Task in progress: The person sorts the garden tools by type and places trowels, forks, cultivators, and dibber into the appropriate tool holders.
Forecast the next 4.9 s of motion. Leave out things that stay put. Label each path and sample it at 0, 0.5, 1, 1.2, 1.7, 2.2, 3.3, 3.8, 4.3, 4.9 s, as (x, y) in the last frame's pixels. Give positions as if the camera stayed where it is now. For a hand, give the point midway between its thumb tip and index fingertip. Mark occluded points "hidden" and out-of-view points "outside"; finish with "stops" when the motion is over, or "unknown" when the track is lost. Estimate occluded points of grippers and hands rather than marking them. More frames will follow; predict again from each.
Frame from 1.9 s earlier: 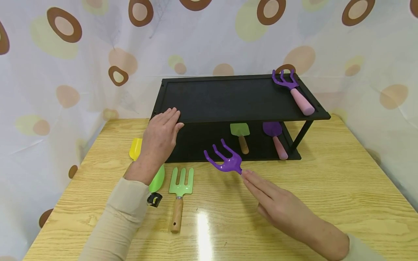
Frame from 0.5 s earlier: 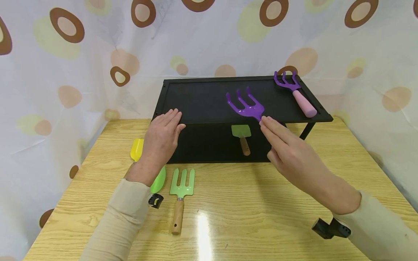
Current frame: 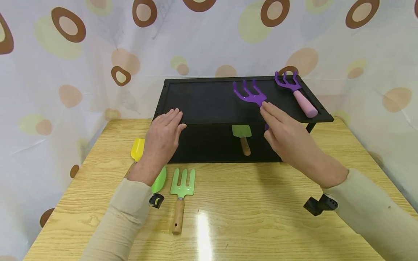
purple hand cultivator with pink handle: (261, 104) (259, 93) (255, 90) (254, 90) (253, 88) (255, 93) stops
right hand: (267, 119) (262, 107) (256, 104) (254, 102) (251, 99) (285, 95) (312, 120) (313, 112) stops

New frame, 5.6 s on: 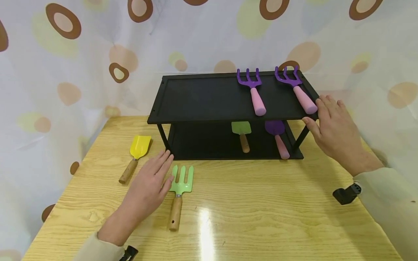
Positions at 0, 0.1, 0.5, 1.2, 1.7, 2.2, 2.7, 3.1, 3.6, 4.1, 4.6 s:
light green hand fork with wooden handle: (179, 195) (179, 195) (179, 195) (179, 194) (180, 195) (180, 192) (180, 185) (178, 177) (183, 164) (186, 151) (187, 138)
left hand: (179, 165) (181, 169) (187, 187) (191, 204) (186, 201) (180, 199) (177, 198) (168, 197) (178, 176) (181, 163) (184, 150)

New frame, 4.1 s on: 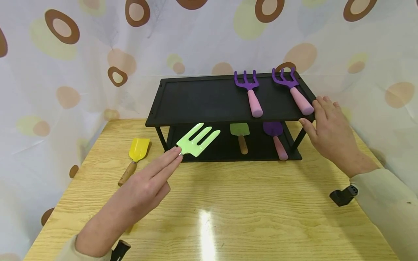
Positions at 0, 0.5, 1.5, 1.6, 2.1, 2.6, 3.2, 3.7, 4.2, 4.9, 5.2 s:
light green hand fork with wooden handle: (183, 153) (184, 140) (197, 107) (198, 104) (203, 97) (207, 97) stops
left hand: (179, 165) (182, 152) (201, 118) (203, 114) (211, 106) (218, 107) (221, 99) (213, 101) (195, 115) (173, 136) (167, 145)

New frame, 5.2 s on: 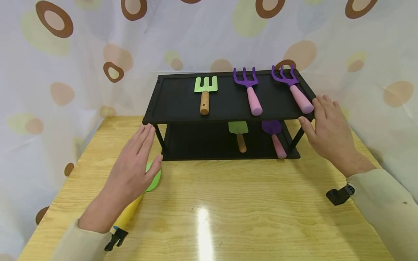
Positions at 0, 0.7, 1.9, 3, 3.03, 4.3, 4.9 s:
green trowel with yellow handle: (144, 191) (144, 191) (141, 193) (142, 193) (142, 193) (152, 182) (171, 171)
left hand: (164, 143) (154, 163) (147, 198) (144, 204) (144, 204) (151, 193) (169, 180)

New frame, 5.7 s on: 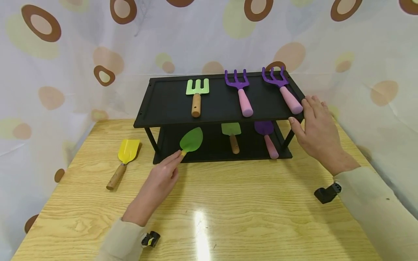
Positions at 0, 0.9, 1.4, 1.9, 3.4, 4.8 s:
green trowel with yellow handle: (184, 153) (190, 142) (193, 139) stops
left hand: (187, 161) (197, 148) (202, 146) (207, 147) (182, 161) (132, 165)

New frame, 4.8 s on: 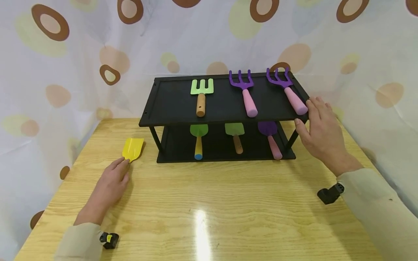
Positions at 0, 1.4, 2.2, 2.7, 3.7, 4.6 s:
yellow shovel with wooden handle: (127, 162) (126, 164) (125, 164) (125, 168) (144, 178) (166, 156)
left hand: (136, 164) (133, 167) (132, 170) (129, 176) (145, 185) (171, 162)

